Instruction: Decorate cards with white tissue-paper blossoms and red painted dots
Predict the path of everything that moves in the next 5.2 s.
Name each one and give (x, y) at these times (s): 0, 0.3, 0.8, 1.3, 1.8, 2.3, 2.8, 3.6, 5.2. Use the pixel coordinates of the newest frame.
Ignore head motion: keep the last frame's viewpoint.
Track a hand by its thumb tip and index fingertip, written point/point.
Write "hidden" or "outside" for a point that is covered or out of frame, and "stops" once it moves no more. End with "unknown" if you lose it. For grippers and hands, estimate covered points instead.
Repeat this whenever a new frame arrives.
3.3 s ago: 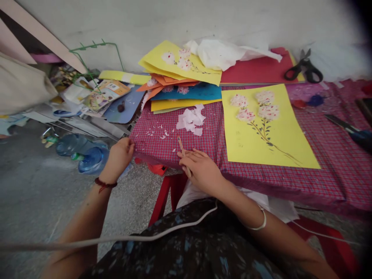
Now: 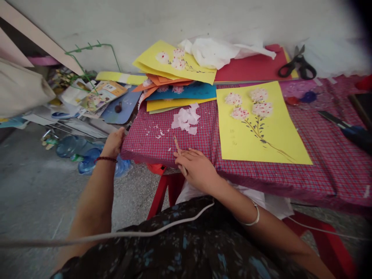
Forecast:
left hand: (122, 128)/(123, 135) (125, 146)/(127, 144) (132, 151)/(133, 150) unknown

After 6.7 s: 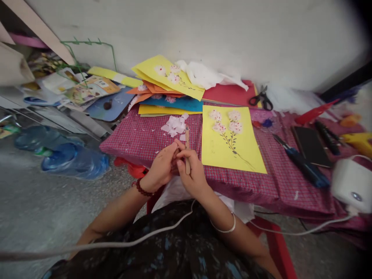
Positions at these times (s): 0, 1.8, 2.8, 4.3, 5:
wooden pencil: (188, 150) (185, 156) (269, 137) (289, 127) (289, 127)
left hand: (179, 143)/(176, 154) (145, 120)/(139, 122) (195, 115)/(198, 116) (267, 143)/(268, 107) unknown
right hand: (178, 161)/(175, 158) (182, 168)/(177, 169) (272, 145)/(271, 132) unknown

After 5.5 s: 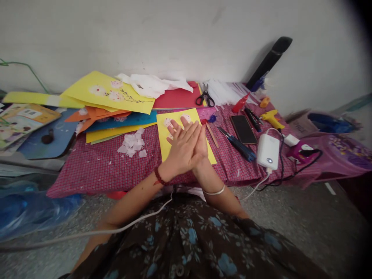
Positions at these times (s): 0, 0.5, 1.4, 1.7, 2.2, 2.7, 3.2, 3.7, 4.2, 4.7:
bunch of tiny white tissue scraps: hidden (180, 142) hidden hidden hidden (79, 160) stops
pile of white tissue squares: (132, 143) (132, 143) (132, 143) (132, 143) (132, 143) (132, 143) (132, 145) (135, 147) (119, 149) (122, 146)
left hand: (209, 150)/(207, 124) (154, 125)/(163, 119) (155, 126)/(155, 145) unknown

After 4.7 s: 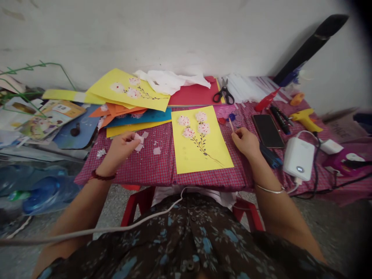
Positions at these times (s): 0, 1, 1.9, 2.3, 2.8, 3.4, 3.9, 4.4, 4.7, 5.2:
wooden pencil: (233, 129) (131, 129) (137, 122) (140, 117) (151, 117) (165, 116) (165, 117) (168, 120) (164, 120) (164, 120)
pile of white tissue squares: (138, 142) (142, 140) (137, 145) (137, 145) (137, 145) (137, 145) (137, 145) (136, 137) (150, 140) (150, 140)
single white tissue square: hidden hidden (110, 141) (112, 155) (109, 150) hidden hidden hidden hidden hidden
left hand: (143, 141)/(140, 144) (138, 144)/(136, 141) (108, 143)/(112, 143) (97, 149)/(97, 144) (108, 150)/(108, 153) (140, 144)/(139, 141) (131, 139)/(130, 142) (141, 135)/(141, 134) (125, 138)/(121, 134) (132, 132)/(133, 137)
right hand: (234, 134)/(236, 135) (134, 138)/(140, 136) (140, 129)/(146, 132) (148, 125)/(149, 127) (162, 128)/(162, 128) (167, 128)/(166, 129) (166, 130)/(165, 131) (168, 128)/(166, 129) (167, 130)/(165, 131) (165, 131)/(163, 132)

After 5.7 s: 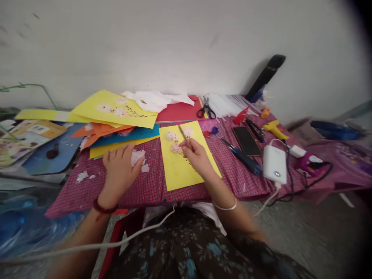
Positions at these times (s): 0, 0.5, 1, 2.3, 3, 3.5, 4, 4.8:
wooden pencil: (185, 138) (223, 152) (218, 155) (233, 120) (218, 131) (217, 104) (178, 108) (236, 98)
yellow card with four tissue blossoms: (186, 155) (188, 155) (187, 155) (145, 111) (154, 120) (166, 128) (170, 132) (169, 131)
left hand: (145, 158)/(141, 146) (170, 154)/(165, 144) (169, 147)/(167, 148) (135, 128)/(133, 129) (144, 130)/(145, 130) (147, 132)/(148, 131) (148, 133)/(151, 133) (146, 132)/(147, 132)
right hand: (182, 148)/(180, 148) (220, 159)/(215, 160) (219, 160)/(213, 161) (238, 120)/(231, 118) (220, 129)/(218, 130) (218, 103)/(212, 104) (175, 107)/(170, 107) (233, 96)/(224, 98)

